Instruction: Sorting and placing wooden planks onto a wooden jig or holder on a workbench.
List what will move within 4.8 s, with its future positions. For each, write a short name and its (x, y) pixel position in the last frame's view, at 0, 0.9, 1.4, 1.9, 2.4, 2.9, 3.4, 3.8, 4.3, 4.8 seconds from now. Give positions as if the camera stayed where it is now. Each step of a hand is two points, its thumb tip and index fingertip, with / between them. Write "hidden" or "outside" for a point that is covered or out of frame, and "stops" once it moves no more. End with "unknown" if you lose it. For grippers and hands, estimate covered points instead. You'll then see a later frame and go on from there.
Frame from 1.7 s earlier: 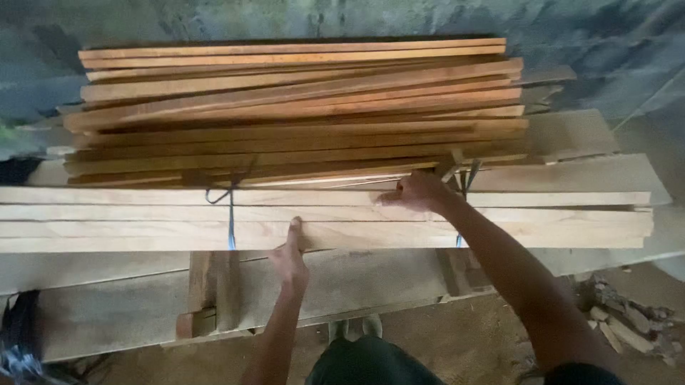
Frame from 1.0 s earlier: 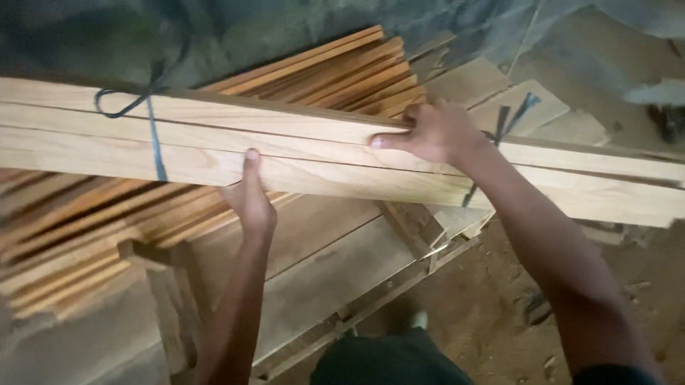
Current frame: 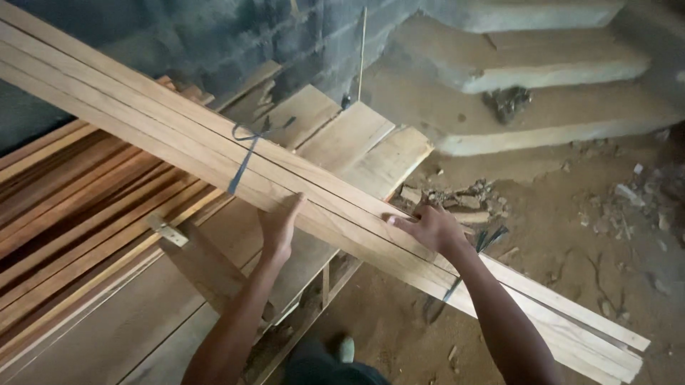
tied bundle of pale wooden planks: (332, 212) (353, 170) (356, 183) (350, 201) (361, 187) (363, 196) (369, 190) (371, 192) (371, 196) (375, 179)
left hand: (308, 194)/(273, 189) (339, 170)/(310, 184) (334, 173)/(304, 188) (311, 197)/(300, 202) (323, 185)/(297, 172) (323, 195)/(293, 166) (319, 180)/(301, 158) (325, 183)/(309, 158) (318, 190)/(312, 168) (313, 205)/(307, 191)
right hand: (388, 223)/(415, 235) (396, 197)/(415, 216) (397, 208)/(410, 224) (395, 219)/(405, 230) (391, 207)/(408, 229) (385, 212)/(399, 205) (345, 228)/(353, 183) (350, 227)/(359, 183) (348, 218)/(353, 183) (349, 220)/(352, 191)

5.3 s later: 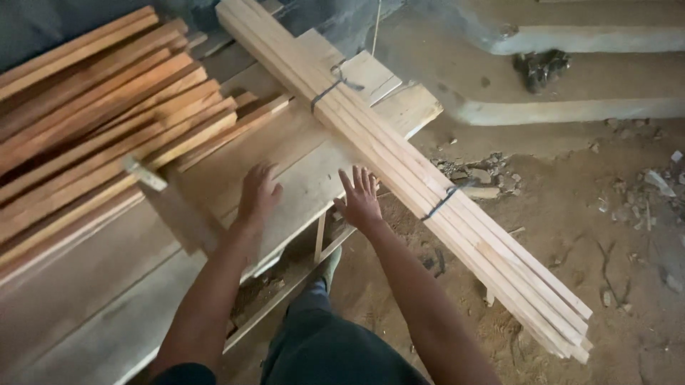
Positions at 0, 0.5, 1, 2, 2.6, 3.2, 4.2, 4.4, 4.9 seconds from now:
left hand: (281, 182)/(277, 164) (260, 238)/(256, 221) (195, 283)/(185, 267) outside outside (77, 368)/(40, 355) (65, 325)/(56, 320) (41, 298)/(42, 293) (1, 279)/outside
right hand: (336, 201)/(340, 169) (297, 237)/(290, 207) (228, 233)/(227, 213) (266, 225)/(249, 202) (271, 223)/(258, 200) (245, 230)/(237, 183) (203, 199)/(199, 187) (155, 194)/(141, 188) (114, 188)/(108, 179)

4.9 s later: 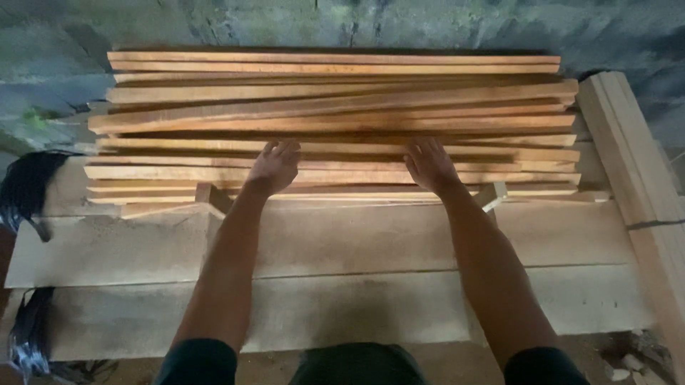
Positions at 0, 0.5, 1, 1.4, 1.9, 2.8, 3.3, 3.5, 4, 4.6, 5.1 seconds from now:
long reddish-brown wooden plank: (334, 105) (334, 105) (342, 97) (341, 97) (334, 115) (336, 163) (329, 196) (327, 213) (330, 232) stops
left hand: (293, 161)/(298, 156) (289, 121)/(293, 102) (301, 117)/(290, 94) (297, 121)/(284, 102) (288, 119)/(280, 111) (286, 163)/(275, 155) (293, 199)/(283, 184) (296, 216)/(281, 201) (297, 241)/(284, 224) (296, 227)/(287, 237) (288, 228)/(286, 233)
right hand: (408, 158)/(410, 149) (404, 115)/(404, 92) (394, 110)/(406, 90) (400, 110)/(410, 91) (410, 120)/(415, 107) (415, 160)/(425, 145) (421, 186)/(422, 178) (402, 213)/(418, 198) (395, 237)/(412, 220) (392, 245)/(408, 234) (390, 245)/(406, 232)

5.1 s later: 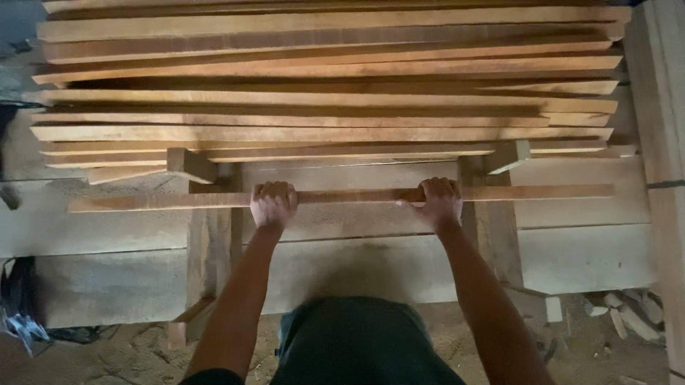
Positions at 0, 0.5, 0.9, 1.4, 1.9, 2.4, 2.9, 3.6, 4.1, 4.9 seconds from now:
long reddish-brown wooden plank: (342, 197) (341, 190) (343, 188) (336, 178) (338, 189) (337, 188) (336, 188) (335, 180) (339, 178) (341, 183)
left hand: (287, 186)/(285, 192) (290, 181)/(283, 191) (338, 182)/(333, 188) (282, 175)/(276, 181) (263, 176)/(262, 185) (265, 169)/(263, 182) (269, 168)/(264, 181) (256, 158)/(261, 172) (264, 159)/(261, 174) (259, 125)/(255, 122)
right hand: (402, 204)/(421, 190) (399, 191)/(420, 182) (356, 188)/(363, 190) (396, 168)/(412, 180) (416, 172)/(427, 184) (421, 173)/(430, 184) (424, 173)/(432, 184) (423, 166)/(426, 175) (421, 161)/(428, 176) (424, 127)/(435, 115)

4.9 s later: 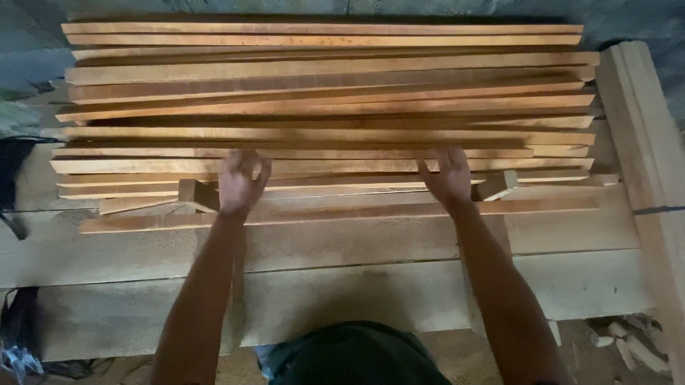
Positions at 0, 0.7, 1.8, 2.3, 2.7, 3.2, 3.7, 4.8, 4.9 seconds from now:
shorter tan wooden plank: (294, 153) (302, 150) (297, 172) (309, 199) (319, 214) stops
left hand: (267, 161)/(263, 158) (277, 162)/(264, 137) (283, 165)/(282, 159) (276, 206)/(266, 195) (287, 222)/(274, 211) (286, 223)/(279, 207) (322, 224)/(310, 210) (269, 229)/(260, 210) (269, 230)/(261, 211)
right hand: (421, 162)/(431, 151) (412, 164)/(420, 145) (414, 170)/(421, 158) (411, 203)/(428, 186) (410, 215)/(420, 204) (402, 216)/(408, 202) (369, 221)/(380, 207) (408, 222)/(426, 208) (407, 221)/(425, 208)

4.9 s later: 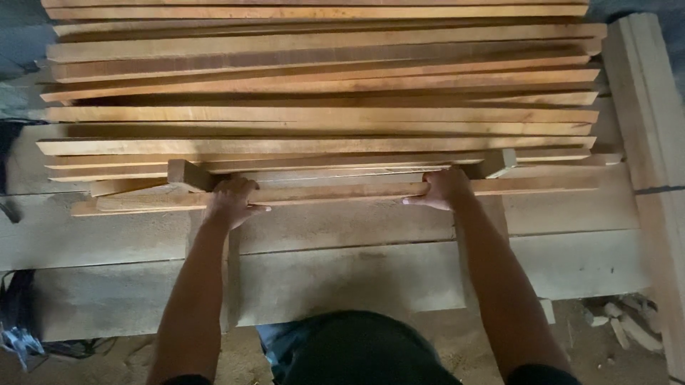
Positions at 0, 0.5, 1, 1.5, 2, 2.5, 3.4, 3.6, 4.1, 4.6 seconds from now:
long pale yellow wooden plank: (321, 144) (321, 144) (321, 144) (321, 144) (321, 144) (323, 142) (314, 146) (304, 141) (298, 126) (313, 138)
left hand: (265, 208)/(256, 189) (263, 207)/(256, 187) (259, 197)/(254, 182) (274, 208)/(263, 183) (256, 159)/(253, 156) (251, 151)/(241, 132) (236, 147)/(229, 132) (234, 141)/(234, 128) (253, 134)/(231, 113) (247, 145)/(229, 134)
right hand: (406, 199)/(424, 185) (407, 197)/(425, 182) (409, 177)/(424, 183) (414, 173)/(424, 171) (423, 148)/(430, 139) (407, 152)/(412, 136) (413, 152)/(422, 138) (414, 149)/(423, 133) (418, 148)/(423, 127) (428, 136)/(437, 121)

